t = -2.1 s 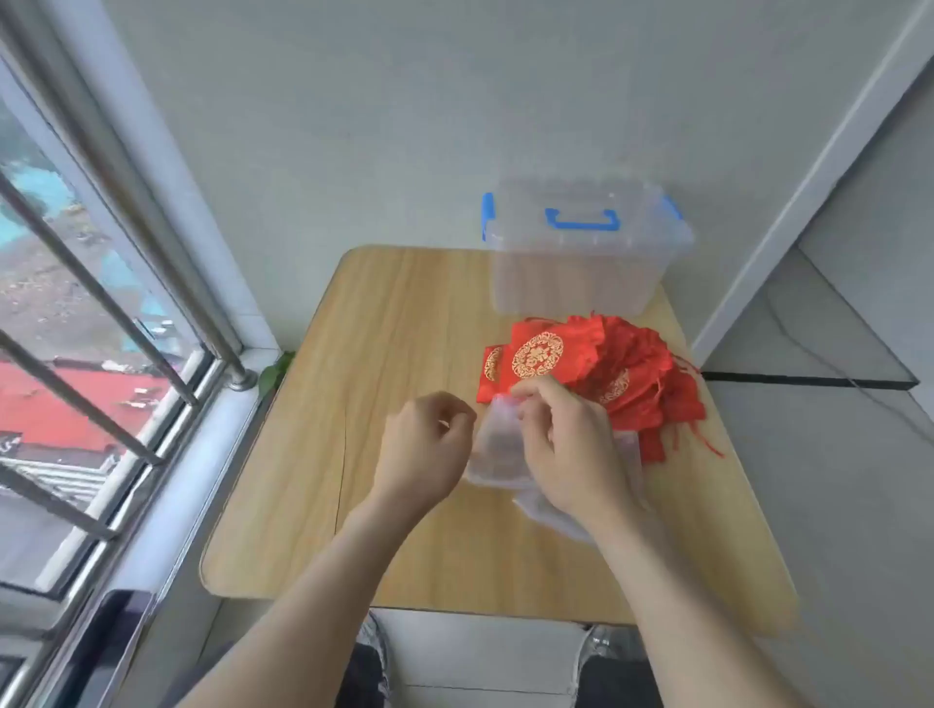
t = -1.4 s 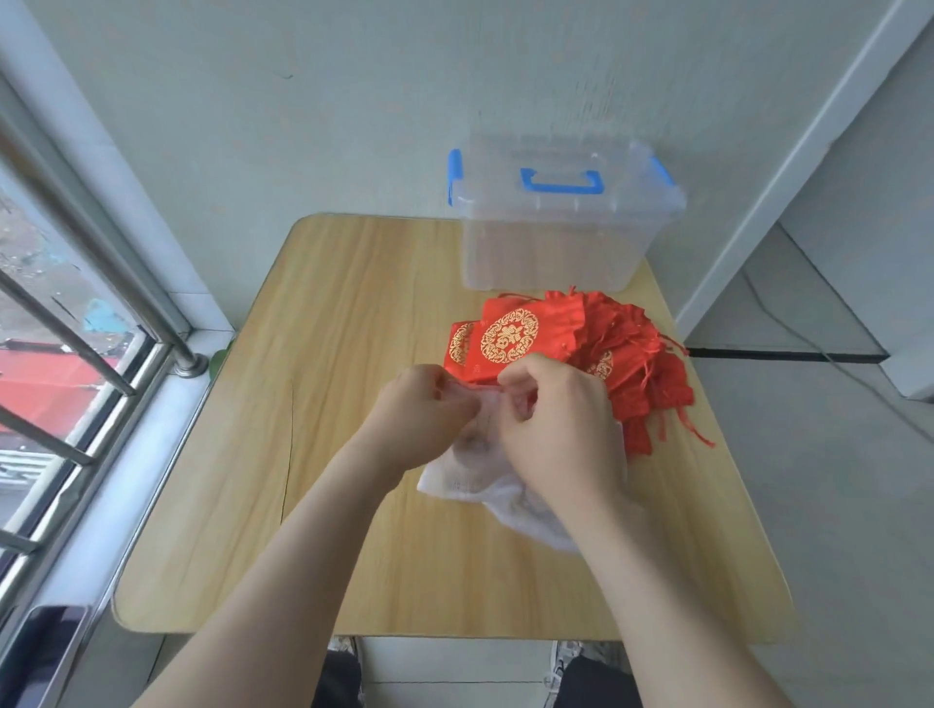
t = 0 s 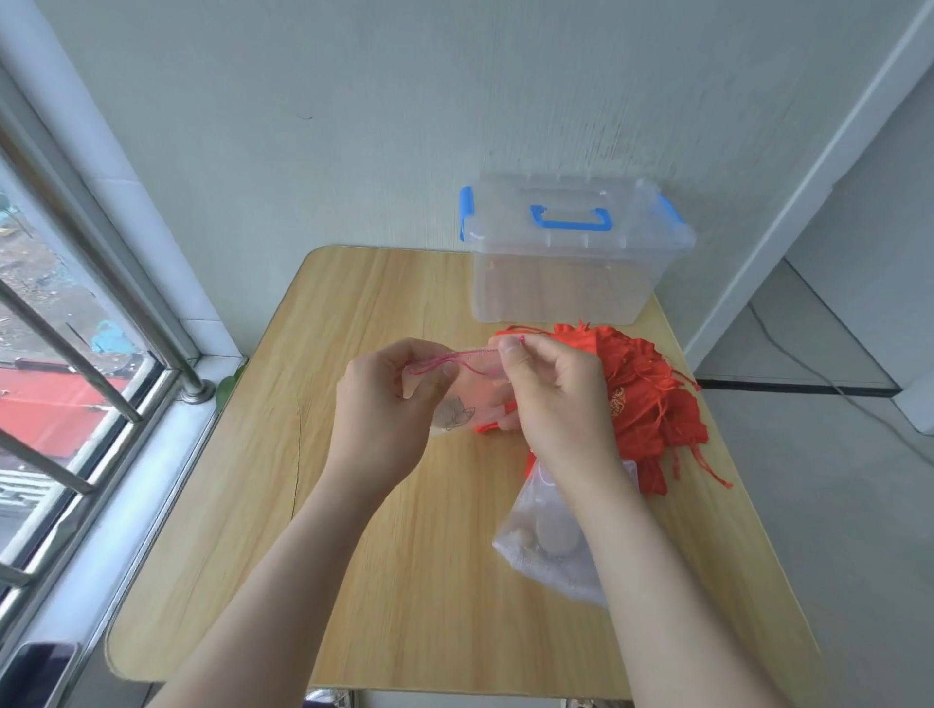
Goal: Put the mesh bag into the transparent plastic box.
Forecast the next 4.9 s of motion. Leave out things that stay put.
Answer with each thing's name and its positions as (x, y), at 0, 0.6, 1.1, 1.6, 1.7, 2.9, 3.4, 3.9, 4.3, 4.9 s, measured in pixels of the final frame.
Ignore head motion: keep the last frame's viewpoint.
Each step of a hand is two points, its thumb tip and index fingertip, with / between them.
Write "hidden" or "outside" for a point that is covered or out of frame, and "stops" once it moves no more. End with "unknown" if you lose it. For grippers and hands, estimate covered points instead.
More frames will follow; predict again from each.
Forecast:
white mesh bag with pink drawstring: (467, 397) (453, 412) (458, 440) (463, 432) (469, 431) (469, 467) (455, 468) (435, 438) (451, 455) (452, 472)
left hand: (448, 363)/(457, 363) (438, 390)/(438, 384) (473, 388)/(469, 389) (453, 387)/(460, 385) (458, 386)/(463, 384) (463, 396)/(487, 424) (469, 353)/(493, 400) (434, 353)/(463, 364) (472, 400)/(484, 412) (464, 390)/(471, 429)
right hand: (509, 343)/(490, 350) (522, 343)/(500, 356) (504, 346)/(486, 365) (539, 325)/(514, 343) (550, 324)/(521, 337) (567, 305)/(540, 295) (515, 342)/(516, 335) (468, 397)/(462, 405) (482, 382)/(478, 387) (483, 392)/(476, 400)

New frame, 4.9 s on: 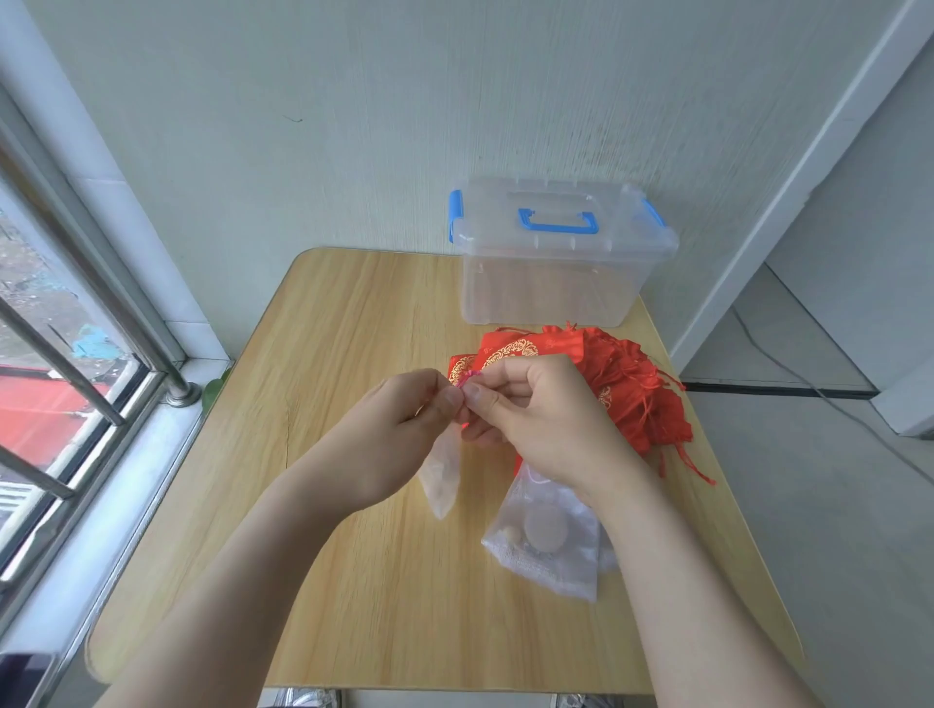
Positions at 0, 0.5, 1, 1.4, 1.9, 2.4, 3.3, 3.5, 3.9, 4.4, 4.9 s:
white mesh bag with pink drawstring: (441, 469) (431, 471) (448, 481) (448, 439) (448, 439) (446, 440) (452, 458) (436, 449) (429, 457) (440, 455) (446, 458)
left hand: (453, 388)/(460, 426) (441, 381)/(454, 422) (449, 383)/(458, 414) (452, 375)/(466, 389) (458, 372)/(461, 367) (445, 371)/(460, 383) (460, 386)/(468, 394) (451, 376)/(464, 372) (466, 368)/(485, 371) (447, 376)/(456, 392) (449, 387)/(463, 414)
right hand: (472, 390)/(465, 398) (456, 391)/(468, 416) (466, 396)/(488, 422) (463, 391)/(466, 405) (469, 381)/(472, 391) (476, 369)/(469, 374) (475, 368)/(458, 363) (488, 365)/(471, 366) (488, 366)/(473, 370) (494, 369)/(480, 372) (499, 372)/(487, 379)

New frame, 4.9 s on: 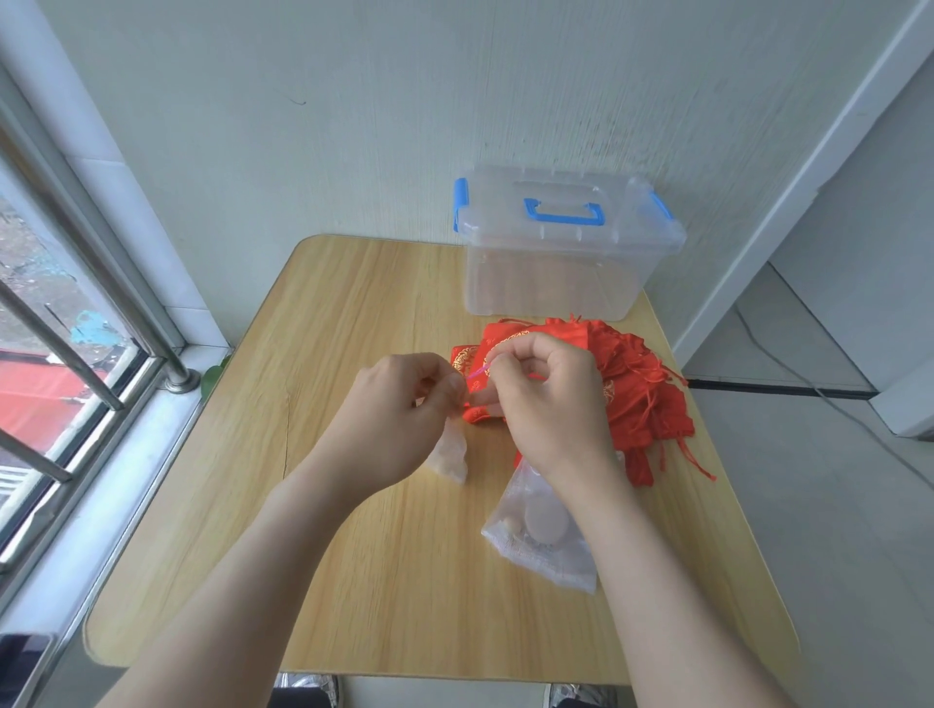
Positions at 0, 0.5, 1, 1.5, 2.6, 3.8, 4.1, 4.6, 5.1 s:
white mesh bag with pink drawstring: (450, 447) (398, 460) stops
transparent plastic box with blue latches: (556, 267) (556, 267) (566, 259) (478, 286) (431, 324) (437, 283) stops
transparent lid with blue handle: (565, 207) (565, 207) (573, 203) (480, 224) (432, 255) (443, 194) (425, 197) (317, 452) (287, 458)
left hand: (452, 376)/(465, 403) (482, 288)/(478, 283) (484, 231)/(490, 240) (379, 244)/(352, 236) (273, 259)/(302, 284) (354, 236)/(297, 215) (296, 243)/(261, 247) (322, 358)/(260, 315) (313, 393)/(275, 398)
right hand: (503, 362)/(491, 369) (555, 334)/(543, 316) (575, 317)/(561, 305) (561, 308)/(557, 282) (564, 276)/(564, 298) (540, 236)/(583, 214) (538, 279)/(580, 213) (453, 454)/(447, 417) (416, 431)/(405, 395)

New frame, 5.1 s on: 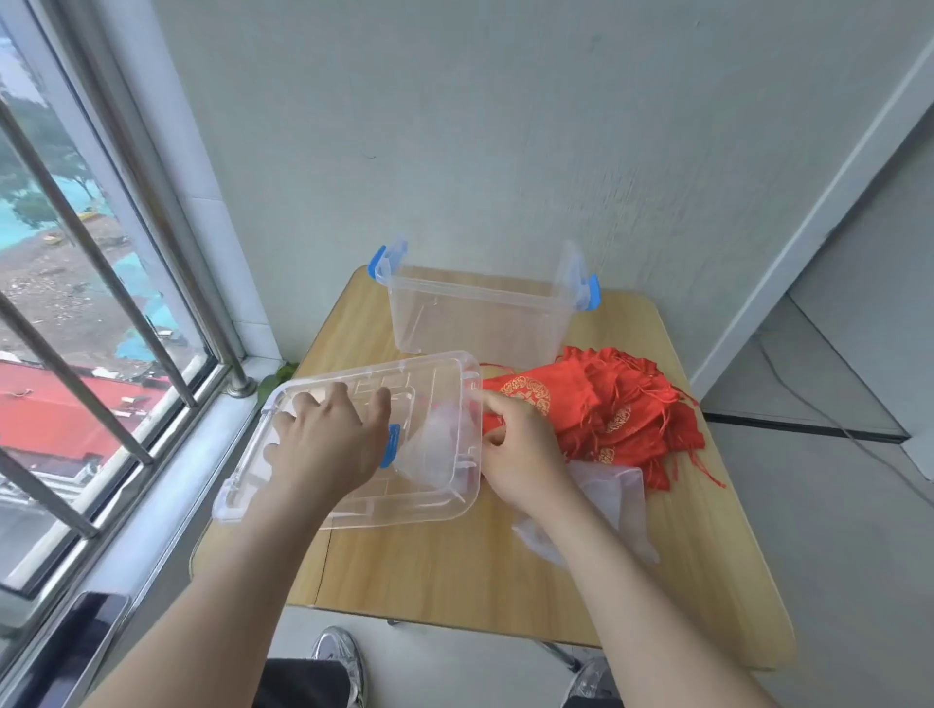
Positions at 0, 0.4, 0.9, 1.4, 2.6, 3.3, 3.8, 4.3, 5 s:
white mesh bag with pink drawstring: (435, 450) (434, 442) (538, 351) (490, 271) (437, 308) stops
white mesh bag with white drawstring: (549, 534) (549, 534) (549, 534) (549, 534) (549, 534) (549, 534) (549, 534) (575, 535) (496, 459)
white mesh bag with pale drawstring and small beads: (619, 504) (619, 504) (619, 504) (619, 504) (619, 504) (619, 504) (619, 504) (619, 504) (547, 467)
transparent lid with blue handle: (355, 441) (342, 443) (369, 459) (367, 460) (356, 450) (331, 412) (354, 408) stops
pile of red drawstring pouches: (595, 413) (595, 413) (595, 413) (595, 413) (598, 397) (636, 409) (639, 398) stops
left hand: (378, 389)/(343, 394) (367, 387)/(334, 404) (404, 395)/(390, 404) (398, 288)/(388, 243) (524, 464)/(443, 377) (460, 430)/(441, 414) (477, 433)/(487, 410) (559, 506)/(547, 473) (490, 393)/(490, 421)
right hand: (460, 425)/(451, 396) (458, 418)/(452, 405) (591, 333)/(579, 328) (529, 272)/(521, 245) (523, 434)/(493, 395) (561, 430)/(555, 382) (567, 417)/(562, 392) (631, 514)/(650, 495) (533, 411)/(543, 438)

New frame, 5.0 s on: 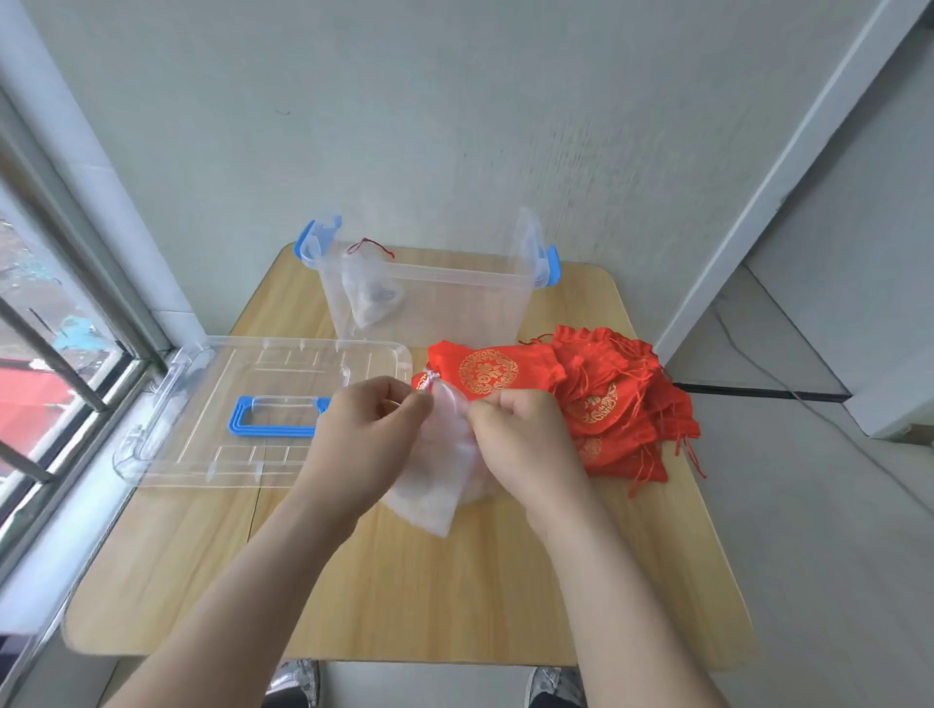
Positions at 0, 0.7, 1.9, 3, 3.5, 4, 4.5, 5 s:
white mesh bag with white drawstring: (436, 460) (433, 436) (404, 456) (418, 412) (412, 438) (406, 421) (416, 418) (409, 428)
white mesh bag with pale drawstring and small beads: (482, 479) (430, 462) stops
left hand: (422, 389)/(425, 421) (425, 357)/(443, 377) (422, 375)/(408, 419) (412, 335)/(437, 346) (438, 360)/(461, 378) (414, 334)/(434, 367) (417, 342)/(437, 369) (421, 355)/(411, 366)
right hand: (472, 408)/(484, 438) (429, 336)/(418, 370) (509, 297)/(481, 324) (464, 317)/(473, 308) (424, 331)/(440, 340) (447, 341)/(431, 338) (431, 354)/(432, 359) (446, 352)/(431, 344)

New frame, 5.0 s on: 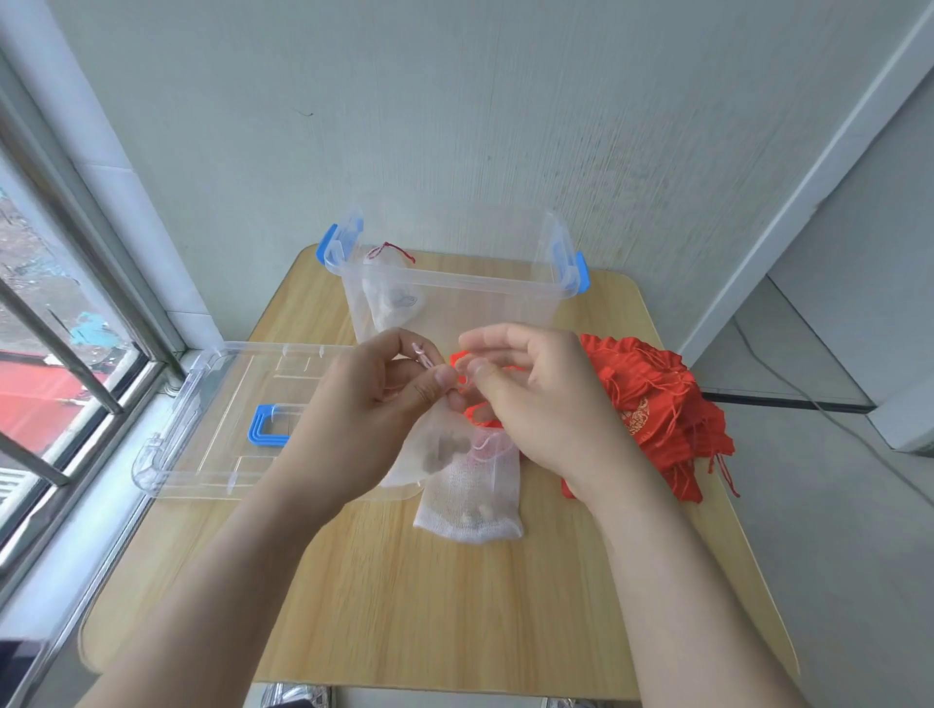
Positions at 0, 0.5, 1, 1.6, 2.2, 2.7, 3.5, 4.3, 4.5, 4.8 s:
white mesh bag with white drawstring: (433, 441) (417, 434) (429, 437) (442, 430) (428, 445) (427, 460) (435, 455) (424, 347) (413, 247) (406, 221)
left hand: (454, 369)/(442, 380) (437, 351)/(396, 356) (446, 368)/(454, 363) (444, 370)/(459, 391) (437, 378)/(449, 387) (480, 398)/(483, 379) (455, 384)/(460, 414) (356, 313)/(387, 297) (334, 348)/(350, 310) (371, 375)/(389, 349)
right hand: (477, 364)/(462, 356) (462, 361)/(450, 371) (460, 359)/(454, 368) (471, 365)/(458, 360) (462, 373)/(456, 377) (475, 383)/(475, 390) (498, 359)/(494, 373) (435, 330)/(451, 357) (459, 235)/(446, 253) (429, 209)/(419, 204)

